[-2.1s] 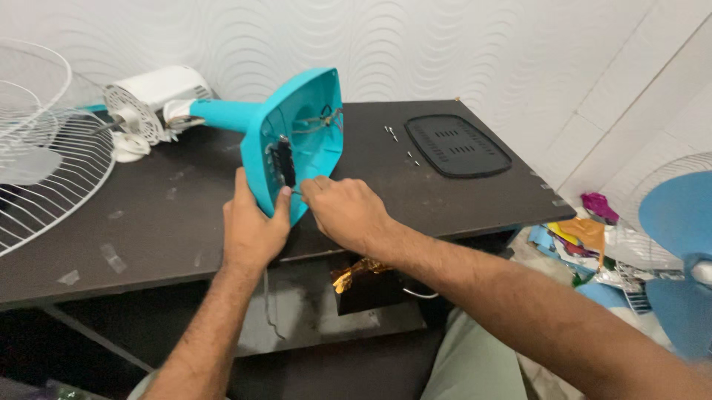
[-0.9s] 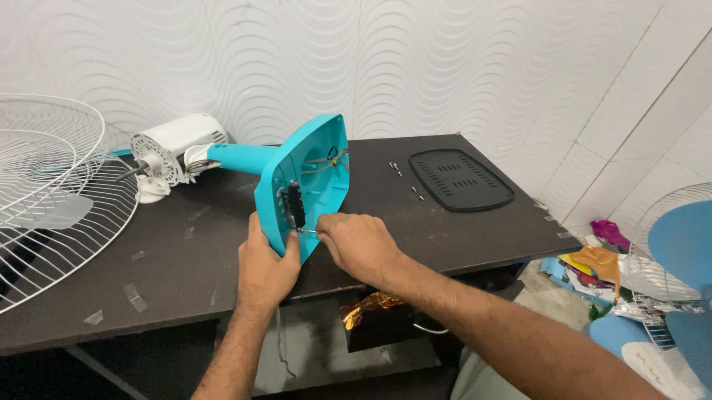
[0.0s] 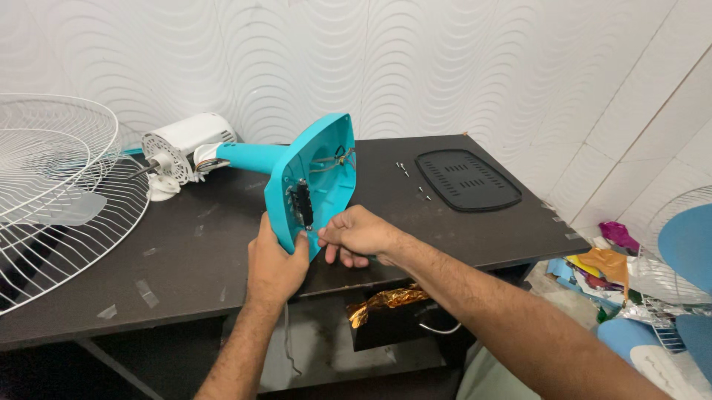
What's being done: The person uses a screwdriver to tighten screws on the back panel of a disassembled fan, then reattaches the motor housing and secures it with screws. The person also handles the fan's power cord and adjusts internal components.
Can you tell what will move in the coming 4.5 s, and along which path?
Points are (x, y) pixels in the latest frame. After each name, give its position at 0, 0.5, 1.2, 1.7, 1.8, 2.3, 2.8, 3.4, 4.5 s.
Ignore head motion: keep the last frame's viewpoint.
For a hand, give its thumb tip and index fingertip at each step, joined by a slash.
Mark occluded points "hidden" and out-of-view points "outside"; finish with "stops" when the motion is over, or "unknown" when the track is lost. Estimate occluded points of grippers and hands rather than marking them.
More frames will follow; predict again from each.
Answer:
small green-handled screwdriver: (323, 236) (330, 229) (327, 232) (325, 229) (321, 230) (327, 231) (322, 228) (325, 229) (366, 220)
left hand: (303, 233)/(287, 216) (305, 233)/(288, 218) (306, 235)/(288, 215) (304, 235)/(291, 214) (302, 234)/(290, 214) (304, 236)/(289, 218) (302, 235)/(289, 216) (303, 237)/(289, 218) (306, 218)/(284, 199)
right hand: (318, 232)/(324, 246) (324, 235)/(329, 234) (323, 235)/(334, 233) (320, 230)/(331, 233) (322, 228)/(330, 234) (318, 233)/(333, 242) (332, 237)/(330, 232) (319, 232)/(325, 235) (352, 222)/(355, 221)

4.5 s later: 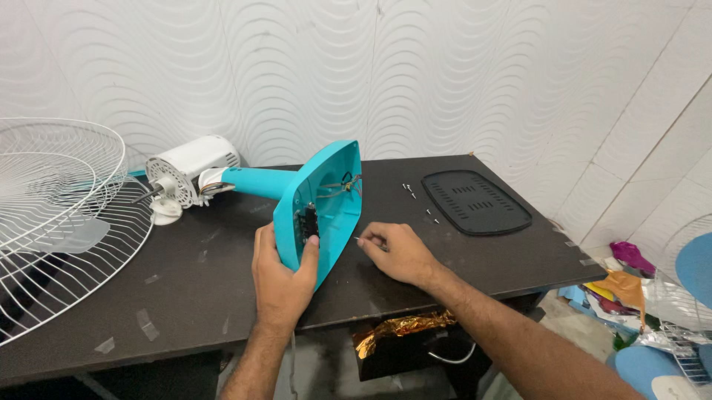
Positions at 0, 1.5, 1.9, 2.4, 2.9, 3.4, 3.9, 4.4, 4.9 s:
small green-handled screwdriver: (374, 241) (339, 230) (339, 230) (338, 229) (339, 228) (341, 231) (342, 230) (341, 230) (347, 224)
left hand: (314, 241)/(292, 221) (318, 242)/(291, 211) (316, 244)/(301, 222) (317, 241)/(302, 233) (320, 240)/(300, 242) (315, 244)/(300, 218) (315, 244)/(289, 215) stops
right hand: (360, 243)/(363, 242) (315, 233)/(320, 222) (314, 233)/(321, 226) (315, 234)/(322, 224) (315, 232)/(320, 222) (316, 236)/(319, 221) (318, 233)/(318, 219) (316, 236)/(316, 220) (336, 228)/(327, 215)

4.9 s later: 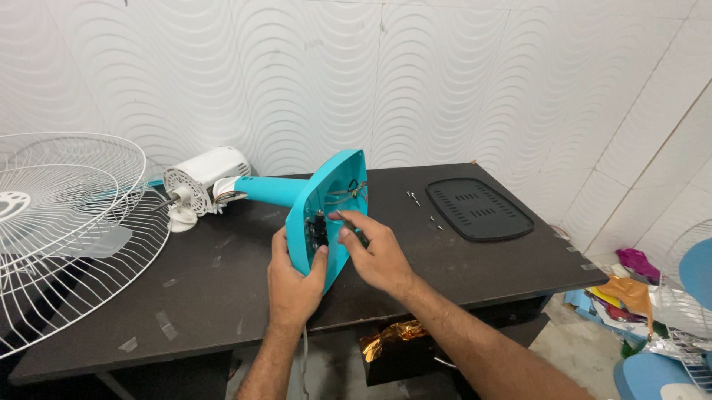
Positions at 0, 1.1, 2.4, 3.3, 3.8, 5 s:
small green-handled screwdriver: (354, 229) (348, 220) (337, 220) (334, 219) (359, 255) (350, 259)
left hand: (323, 249)/(299, 225) (322, 248)/(297, 214) (318, 239)/(298, 193) (315, 241)/(297, 199) (323, 259)/(306, 227) (322, 264)/(308, 226)
right hand: (343, 233)/(335, 221) (344, 224)/(338, 215) (330, 216)/(333, 227) (327, 221)/(341, 231) (348, 257)/(343, 249) (351, 267)/(347, 257)

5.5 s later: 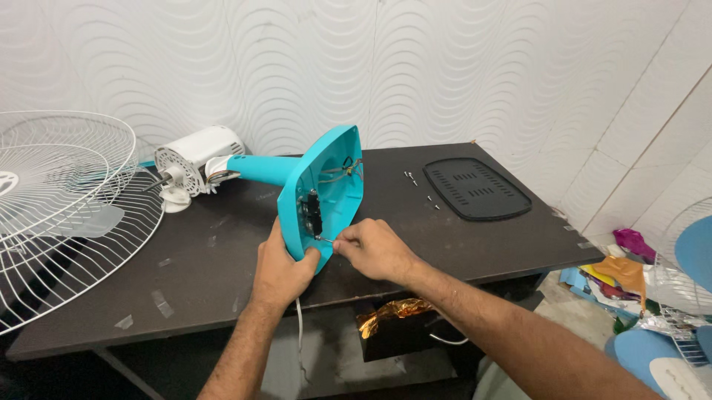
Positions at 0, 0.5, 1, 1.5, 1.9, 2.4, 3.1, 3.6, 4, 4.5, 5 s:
teal table fan body with white motor: (273, 171) (273, 170) (272, 169) (280, 170) (277, 169) (300, 173) (305, 164) (309, 163) (321, 158) (325, 147) (327, 154)
small green-handled screwdriver: (339, 243) (335, 243) (333, 243) (396, 218) (391, 214) (386, 214) (367, 217) (384, 220) (404, 214) (419, 195) (415, 200)
left hand: (313, 245)/(297, 208) (312, 247)/(300, 211) (310, 249)/(298, 214) (319, 233)/(315, 220) (308, 221)/(310, 215) (309, 205)/(334, 212) (331, 207)/(337, 207) (341, 198)/(347, 197) (365, 220)/(361, 185) (323, 195)/(322, 172) (222, 199)/(214, 207)
right hand: (336, 244)/(336, 247) (332, 247)/(346, 246) (328, 240)/(338, 259) (382, 217)/(383, 219) (387, 217)/(382, 205) (372, 207)/(368, 200) (353, 213)/(358, 193) (348, 219)/(367, 187) (377, 208)/(390, 185) (409, 190)/(416, 184) (406, 198)/(411, 190)

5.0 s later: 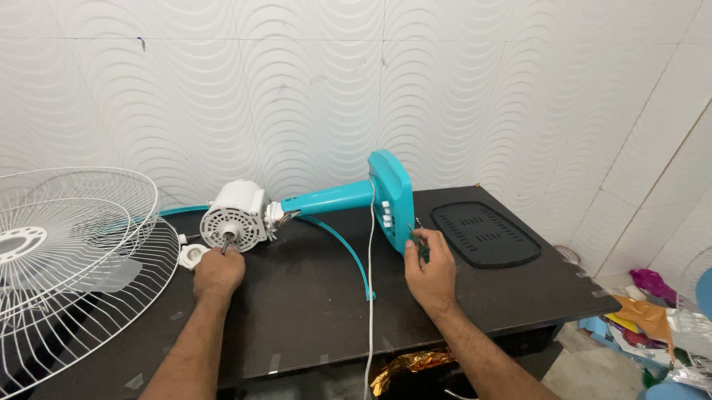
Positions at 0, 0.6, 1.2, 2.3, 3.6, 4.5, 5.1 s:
teal table fan body with white motor: (334, 199) (340, 197) (352, 202) (353, 194) (366, 212) (359, 208) (353, 207)
small green-handled screwdriver: (419, 244) (419, 247) (415, 245) (400, 232) (326, 281) stops
left hand: (234, 246)/(227, 253) (244, 254)/(253, 271) (289, 277)/(297, 299) (300, 227)/(290, 217) (294, 228)/(294, 222) (306, 232)/(294, 221) (307, 231)/(298, 222)
right hand: (410, 243)/(415, 235) (407, 243)/(411, 235) (405, 243)/(408, 236) (396, 238)/(393, 221) (325, 286)/(325, 279) (322, 281)/(324, 280) (327, 285)/(332, 284)

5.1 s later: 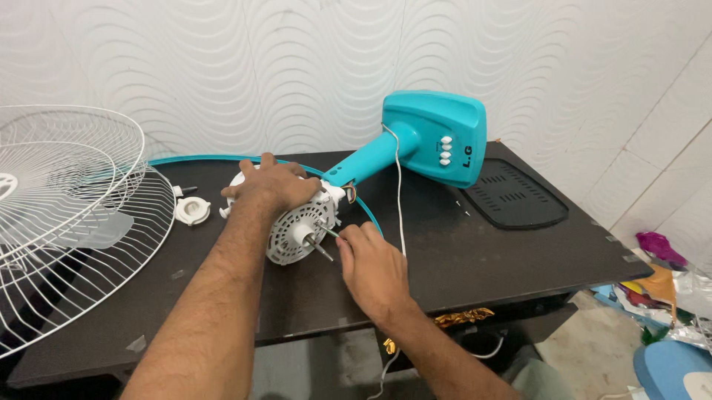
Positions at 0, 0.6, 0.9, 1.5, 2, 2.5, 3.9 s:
right hand: (340, 243)/(345, 242) (339, 241)/(349, 244) (335, 236)/(346, 242) (333, 229)/(337, 247) (333, 237)/(347, 239) (330, 232)/(342, 244) (326, 240)/(333, 236)

